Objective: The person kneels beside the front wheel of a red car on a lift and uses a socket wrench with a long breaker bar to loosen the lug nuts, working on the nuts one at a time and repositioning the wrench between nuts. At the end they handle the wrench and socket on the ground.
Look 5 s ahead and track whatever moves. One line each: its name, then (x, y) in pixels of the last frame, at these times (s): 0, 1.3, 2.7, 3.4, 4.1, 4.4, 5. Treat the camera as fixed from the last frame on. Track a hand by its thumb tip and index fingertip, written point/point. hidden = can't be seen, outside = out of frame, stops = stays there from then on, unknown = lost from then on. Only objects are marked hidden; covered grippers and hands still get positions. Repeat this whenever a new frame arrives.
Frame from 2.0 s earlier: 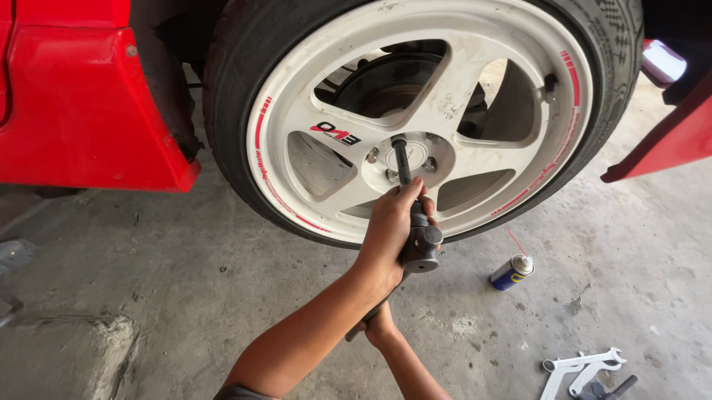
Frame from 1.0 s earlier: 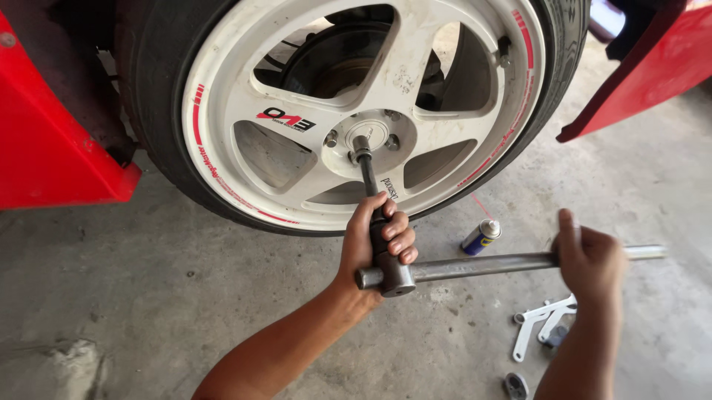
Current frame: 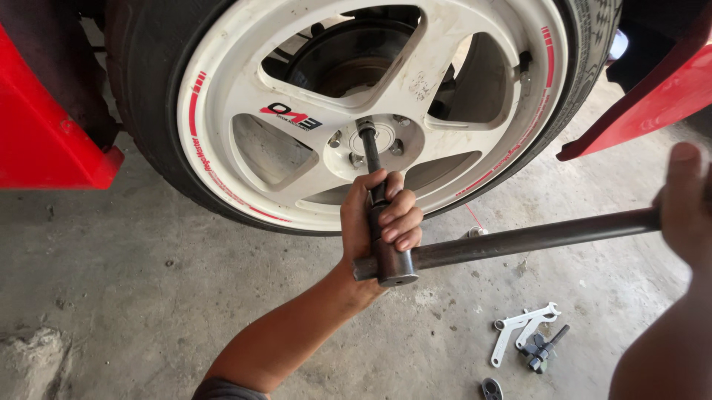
long steel breaker bar: (540, 237) (559, 237) (515, 244) (495, 258) (486, 258) (496, 252) (495, 254)
left hand: (380, 172)/(385, 199) (379, 173)/(387, 200) (276, 261)/(330, 237) (260, 278)/(320, 264) (353, 253)/(353, 249) (378, 291)/(381, 227) (341, 245)/(358, 244)
right hand: (669, 159)/(653, 199) (669, 156)/(695, 183) (588, 192)/(602, 222) (554, 222)/(574, 248) (560, 211)/(577, 235) (478, 255)/(467, 228) (467, 282)/(460, 249)

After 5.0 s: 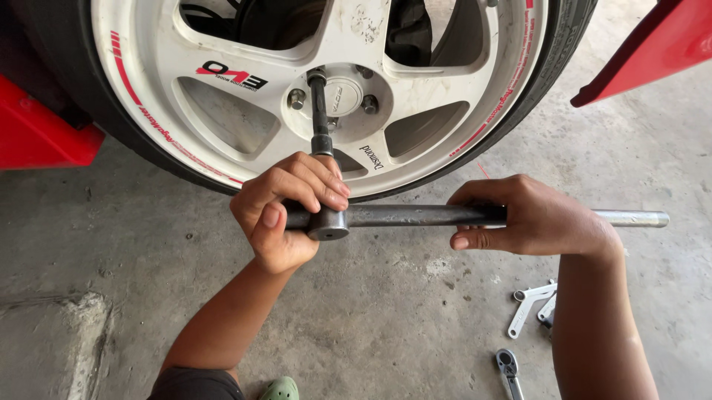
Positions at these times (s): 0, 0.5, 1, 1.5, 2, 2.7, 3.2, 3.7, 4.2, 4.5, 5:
long steel breaker bar: (473, 216) (469, 227) (467, 219) (482, 214) (479, 215) (466, 226) (463, 243) (453, 254) (450, 240) (452, 246) (456, 259)
left hand: (276, 208)/(311, 208) (280, 234)/(318, 229) (315, 205)/(323, 212) (290, 196)/(308, 213) (302, 181)/(322, 200) (304, 197)/(324, 216) (303, 207)/(319, 248) (304, 213)/(315, 261) (302, 198)/(314, 243) (317, 200)/(321, 250) (318, 212)/(321, 263)
right hand: (450, 249)/(450, 213) (462, 255)/(462, 229) (446, 247)/(449, 235) (437, 240)/(445, 217) (445, 239)/(446, 216) (506, 246)/(501, 227) (539, 249)/(536, 241) (527, 261)/(526, 251) (515, 251)/(515, 240) (523, 255)/(518, 246) (516, 268)/(514, 256)

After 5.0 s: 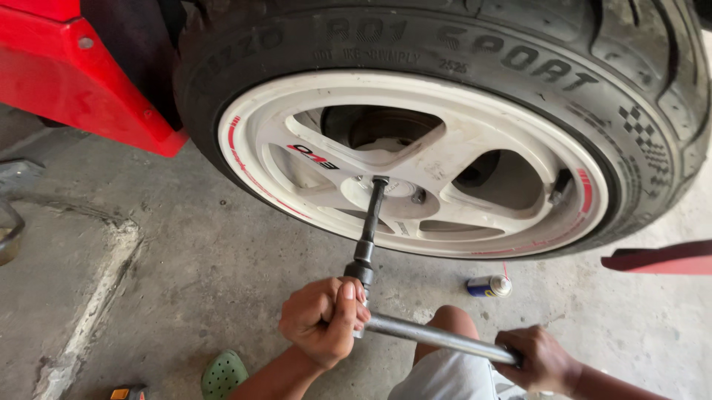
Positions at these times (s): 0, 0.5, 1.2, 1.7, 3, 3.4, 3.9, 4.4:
long steel breaker bar: (445, 339) (450, 317) (491, 370) (378, 317) (350, 341) stops
socket with extension bar: (373, 217) (373, 213) (361, 243) (290, 264) (305, 270) stops
left hand: (346, 281)/(333, 325) (326, 255)/(330, 243) (354, 319)/(360, 283) (304, 290)/(292, 275) (299, 295)/(290, 278) (281, 287)/(273, 280) (291, 284)/(284, 280) (314, 299)/(297, 292)
right hand: (496, 363)/(498, 352) (483, 328)/(490, 319) (518, 348)/(537, 366) (396, 324)/(402, 317) outside outside outside outside

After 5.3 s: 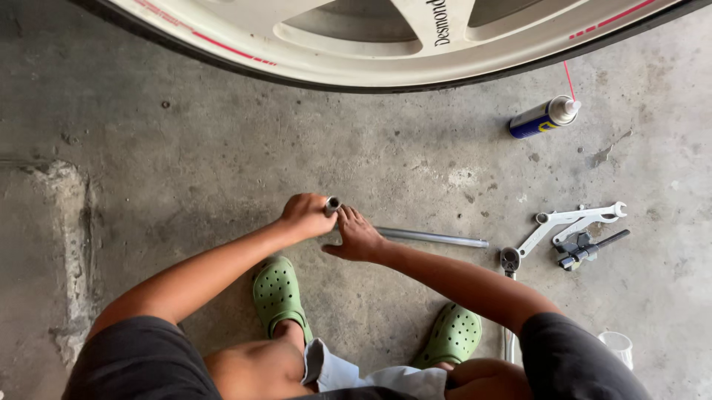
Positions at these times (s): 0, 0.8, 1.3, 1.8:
long steel breaker bar: (400, 234) (456, 276) (499, 235) (491, 276)
socket with extension bar: (332, 207) (359, 249) (391, 222) (370, 227)
left hand: (334, 212)/(324, 215) (401, 302)/(399, 257) (456, 254)/(444, 223) (406, 250)/(402, 236)
right hand: (321, 249)/(328, 205) (409, 291)/(418, 305) (478, 257)/(463, 235) (460, 296)/(451, 272)

